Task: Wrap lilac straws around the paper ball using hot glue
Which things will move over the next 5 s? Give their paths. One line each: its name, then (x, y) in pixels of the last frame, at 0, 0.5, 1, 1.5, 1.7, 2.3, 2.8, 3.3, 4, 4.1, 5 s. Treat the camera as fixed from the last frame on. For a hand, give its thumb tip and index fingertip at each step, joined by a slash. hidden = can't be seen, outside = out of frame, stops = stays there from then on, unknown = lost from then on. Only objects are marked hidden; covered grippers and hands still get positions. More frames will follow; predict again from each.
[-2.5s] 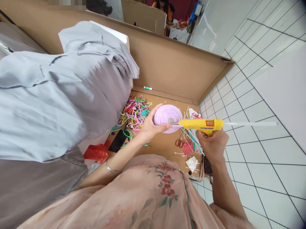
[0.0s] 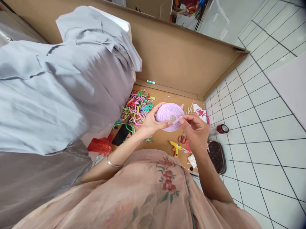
left hand: (173, 123)/(166, 104) (174, 124)/(168, 105) (175, 125)/(169, 106) (175, 127)/(171, 107) (175, 131)/(171, 107) (175, 128)/(170, 107) (177, 126)/(168, 109) (175, 116)/(167, 105) (177, 117)/(165, 102) stops
right hand: (181, 120)/(180, 122) (179, 117)/(179, 120) (178, 118)/(179, 121) (178, 120)/(180, 119) (179, 121)/(181, 119) (178, 120)/(180, 119) (179, 119)/(181, 119) (180, 115)/(182, 115) (178, 116)/(180, 116) stops

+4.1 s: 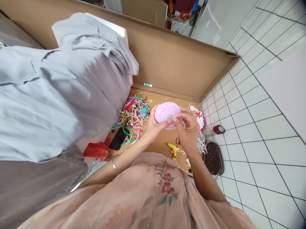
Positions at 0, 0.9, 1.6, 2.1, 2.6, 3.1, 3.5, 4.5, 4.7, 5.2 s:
lilac-wrapped paper ball: (168, 115) (168, 115) (168, 115) (168, 117) (168, 119) (169, 120) (172, 123) (173, 117) (173, 117) (170, 117)
left hand: (173, 119)/(161, 106) (174, 120)/(160, 106) (175, 122)/(162, 105) (174, 124)/(163, 107) (174, 126)/(164, 109) (174, 128)/(165, 110) (174, 132)/(170, 110) (176, 127)/(165, 103) (177, 126)/(165, 103) (173, 124)/(165, 105)
right hand: (174, 118)/(175, 118) (177, 117)/(175, 119) (177, 118)/(174, 120) (179, 118)/(175, 123) (174, 119)/(176, 123) (171, 120)/(177, 121) (175, 128)/(169, 105) (175, 120)/(180, 108) (174, 120)/(181, 108) (175, 119)/(179, 110)

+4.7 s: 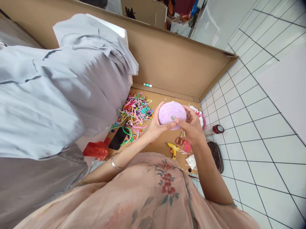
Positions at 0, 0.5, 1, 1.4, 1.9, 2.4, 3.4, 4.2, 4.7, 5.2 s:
lilac-wrapped paper ball: (172, 115) (170, 116) (170, 117) (169, 117) (169, 117) (167, 118) (162, 115) (155, 117) (156, 117) (158, 120)
left hand: (176, 124)/(165, 102) (173, 122)/(164, 104) (173, 123)/(165, 105) (174, 124)/(164, 106) (173, 123)/(163, 106) (171, 124)/(163, 108) (165, 120)/(157, 107) (157, 121)/(150, 109) (159, 123)/(151, 110) (161, 126)/(153, 112)
right hand: (174, 118)/(181, 107) (175, 117)/(178, 109) (172, 120)/(178, 110) (172, 121)/(179, 110) (169, 120)/(177, 111) (171, 121)/(175, 113) (164, 117)/(172, 111) (156, 119)/(164, 110) (158, 120)/(165, 112) (160, 123)/(167, 115)

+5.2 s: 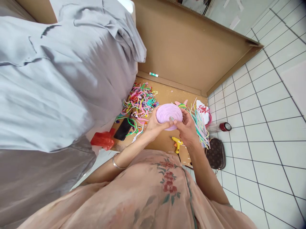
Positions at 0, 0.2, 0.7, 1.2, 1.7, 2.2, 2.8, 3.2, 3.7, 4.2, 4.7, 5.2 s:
lilac-wrapped paper ball: (169, 116) (170, 118) (171, 119) (170, 120) (171, 121) (171, 122) (171, 124) (172, 127) (172, 129) (171, 131) (171, 132) (173, 133)
left hand: (173, 123)/(163, 107) (173, 124)/(164, 108) (174, 125)/(166, 111) (172, 126)/(165, 111) (174, 129)/(167, 112) (175, 128)/(167, 113) (173, 128)/(168, 115) (169, 126)/(169, 118) (169, 128)/(168, 120) (170, 129)/(166, 121) (173, 130)/(167, 123) (174, 136)/(169, 123)
right hand: (173, 120)/(179, 111) (173, 121)/(179, 112) (173, 122)/(180, 115) (172, 123)/(179, 116) (173, 123)/(180, 116) (175, 125)/(181, 117) (175, 127)/(181, 119) (175, 129)/(181, 121) (173, 133)/(184, 122) (172, 136)/(181, 123) (172, 136)/(180, 126) (177, 134)/(182, 128)

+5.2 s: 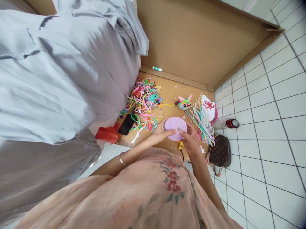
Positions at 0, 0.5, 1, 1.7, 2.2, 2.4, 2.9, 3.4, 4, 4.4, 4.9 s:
lilac-wrapped paper ball: (175, 128) (175, 129) (172, 123) (174, 120) (172, 120) (171, 119) (170, 115) (171, 112) (171, 113) (170, 114) (169, 118)
left hand: (176, 132)/(172, 119) (177, 129)/(172, 120) (173, 123)/(170, 117) (175, 122)/(172, 114) (173, 120)/(170, 116) (173, 119)/(169, 115) (171, 116)/(167, 112) (171, 114)/(168, 108) (172, 116)/(168, 108) (170, 117)/(167, 109) (168, 121)/(168, 111)
right hand: (180, 130)/(184, 124) (178, 131)/(183, 126) (174, 125)/(179, 121) (176, 120)/(180, 117) (175, 120)/(178, 118) (173, 119)/(177, 116) (172, 115)/(175, 113) (172, 111)/(175, 109) (172, 113)/(174, 110) (171, 114)/(173, 110) (170, 117)/(174, 114)

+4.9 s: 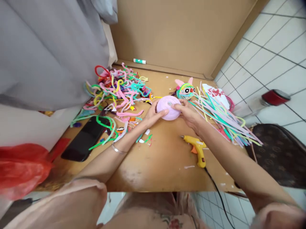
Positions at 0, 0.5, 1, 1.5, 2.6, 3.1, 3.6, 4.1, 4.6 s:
lilac-wrapped paper ball: (169, 107) (168, 113) (169, 115) (166, 118) stops
right hand: (170, 104)/(174, 100) (172, 111)/(177, 107) (173, 114)/(179, 111) (170, 116)/(175, 111) (172, 115)/(174, 112) (168, 117)/(174, 113) (169, 117)/(174, 113) (170, 116)/(174, 113) (166, 119)/(172, 111)

